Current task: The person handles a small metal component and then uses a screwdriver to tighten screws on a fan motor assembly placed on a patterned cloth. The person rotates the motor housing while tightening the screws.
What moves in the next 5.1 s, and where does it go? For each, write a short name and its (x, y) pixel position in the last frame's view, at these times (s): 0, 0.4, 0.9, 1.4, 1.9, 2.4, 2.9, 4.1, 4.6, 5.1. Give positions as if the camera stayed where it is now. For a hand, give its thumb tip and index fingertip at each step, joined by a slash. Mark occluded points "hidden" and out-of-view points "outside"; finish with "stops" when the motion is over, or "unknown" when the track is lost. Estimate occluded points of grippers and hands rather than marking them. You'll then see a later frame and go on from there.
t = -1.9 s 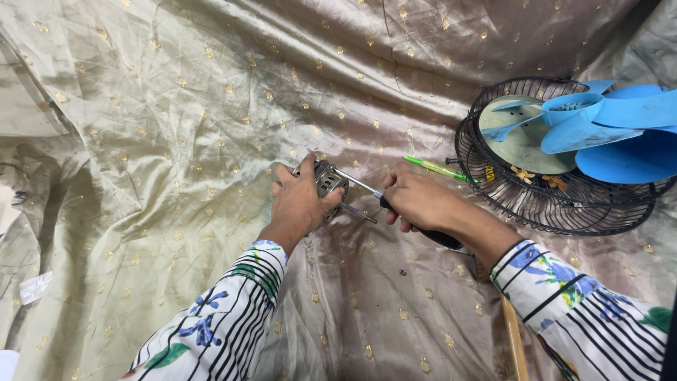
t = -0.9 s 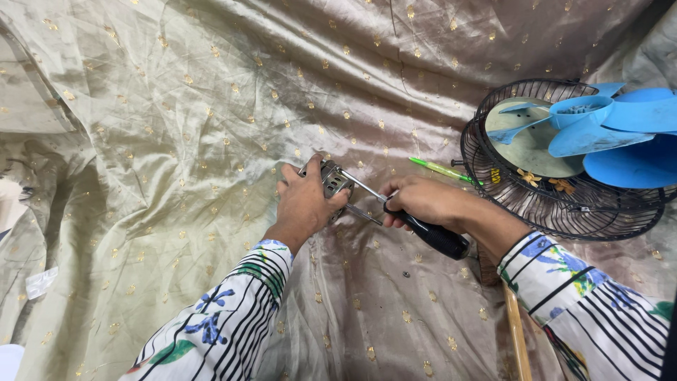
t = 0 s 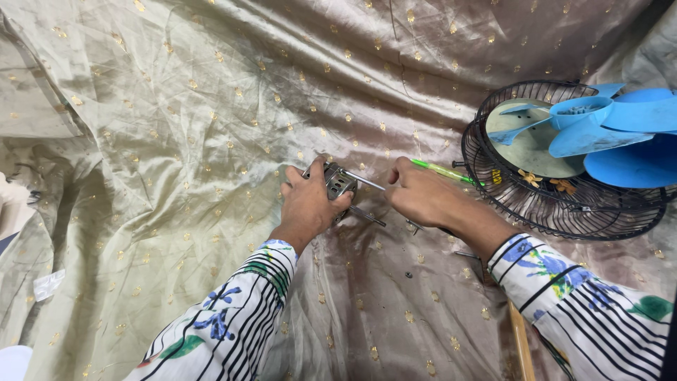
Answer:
black-handled screwdriver: (402, 198) (403, 209) (405, 206) (402, 203) (404, 208) (404, 208) (405, 213) (409, 207) stops
right hand: (398, 197)/(401, 183) (395, 227)/(407, 208) (393, 204)/(397, 195) (391, 217)/(389, 198) (381, 212)/(388, 195) (381, 219)/(395, 209) (396, 226)/(400, 209) (393, 208)/(402, 203) (394, 220)/(414, 212) (398, 204)/(405, 211)

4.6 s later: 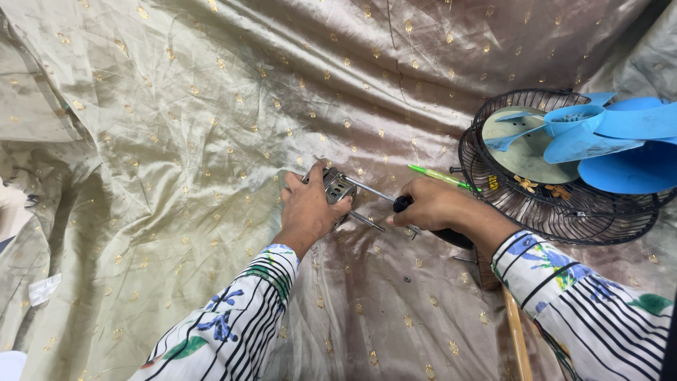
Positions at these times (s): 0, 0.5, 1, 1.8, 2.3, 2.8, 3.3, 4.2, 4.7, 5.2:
left hand: (348, 206)/(321, 163) (349, 205)/(321, 163) (348, 206)/(321, 163) (348, 204)/(322, 162) (347, 205)/(321, 161) (347, 205)/(321, 161) (347, 207)/(320, 164) (348, 209)/(307, 172) (347, 208)/(310, 163) (346, 208)/(322, 161)
right hand: (391, 224)/(410, 216) (395, 209)/(402, 216) (394, 227)/(401, 210) (394, 211)/(395, 214) (397, 224)/(401, 206) (393, 210)/(393, 202) (386, 232)/(404, 220) (391, 226)/(404, 224) (398, 233)/(407, 231) (391, 215)/(398, 228)

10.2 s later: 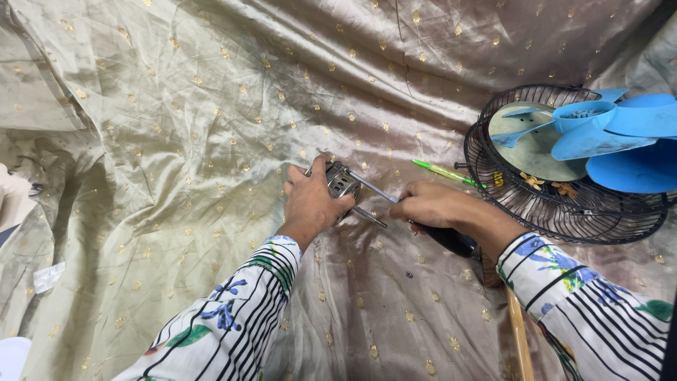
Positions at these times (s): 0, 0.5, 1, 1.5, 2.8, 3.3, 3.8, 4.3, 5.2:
black-handled screwdriver: (409, 212) (410, 209) (412, 209) (410, 214) (396, 251) stops
left hand: (350, 204)/(327, 156) (351, 204)/(328, 157) (353, 205)/(328, 157) (352, 205)/(329, 158) (356, 214)/(305, 158) (367, 217)/(317, 183) (368, 220)/(317, 184) stops
right hand: (392, 216)/(407, 220) (390, 220)/(405, 216) (395, 218)/(409, 206) (397, 225)/(402, 206) (362, 181)/(371, 173) (344, 203)/(363, 183) (344, 205)/(364, 194) (344, 206)/(365, 196) (345, 207)/(365, 203)

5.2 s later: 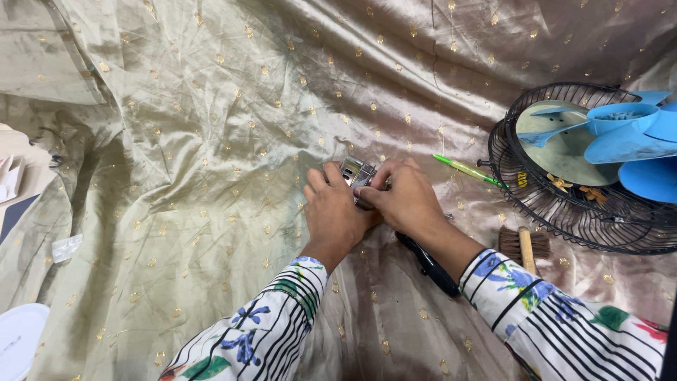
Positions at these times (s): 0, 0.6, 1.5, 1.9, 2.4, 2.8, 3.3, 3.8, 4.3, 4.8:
left hand: (382, 211)/(334, 169) (381, 213)/(332, 168) (380, 213)/(334, 170) (377, 211)/(335, 167) (378, 211)/(334, 169) (377, 213)/(333, 169) (379, 213)/(336, 163) (375, 216)/(348, 161) stops
right hand: (360, 193)/(380, 190) (356, 191)/(390, 157) (357, 187)/(390, 161) (361, 192)/(387, 175) (368, 183)/(392, 167) (368, 179)/(387, 173) (364, 180)/(381, 161) (354, 181)/(374, 174) (359, 181)/(375, 187) (347, 198)/(373, 193)

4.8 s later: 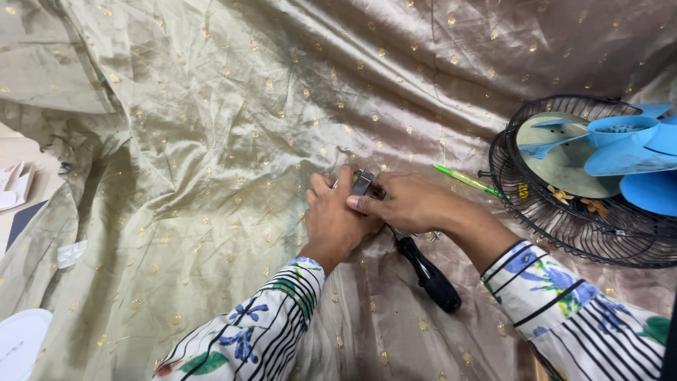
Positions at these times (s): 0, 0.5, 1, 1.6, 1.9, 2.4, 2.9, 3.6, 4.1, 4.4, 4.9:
right hand: (355, 206)/(380, 201) (352, 207)/(384, 198) (349, 204)/(384, 202) (351, 190)/(388, 209) (348, 182)/(389, 192) (346, 173)/(388, 171) (355, 171)/(387, 168) (349, 185)/(389, 203) (347, 187)/(387, 181) (354, 187)/(395, 186) (357, 199)/(389, 194)

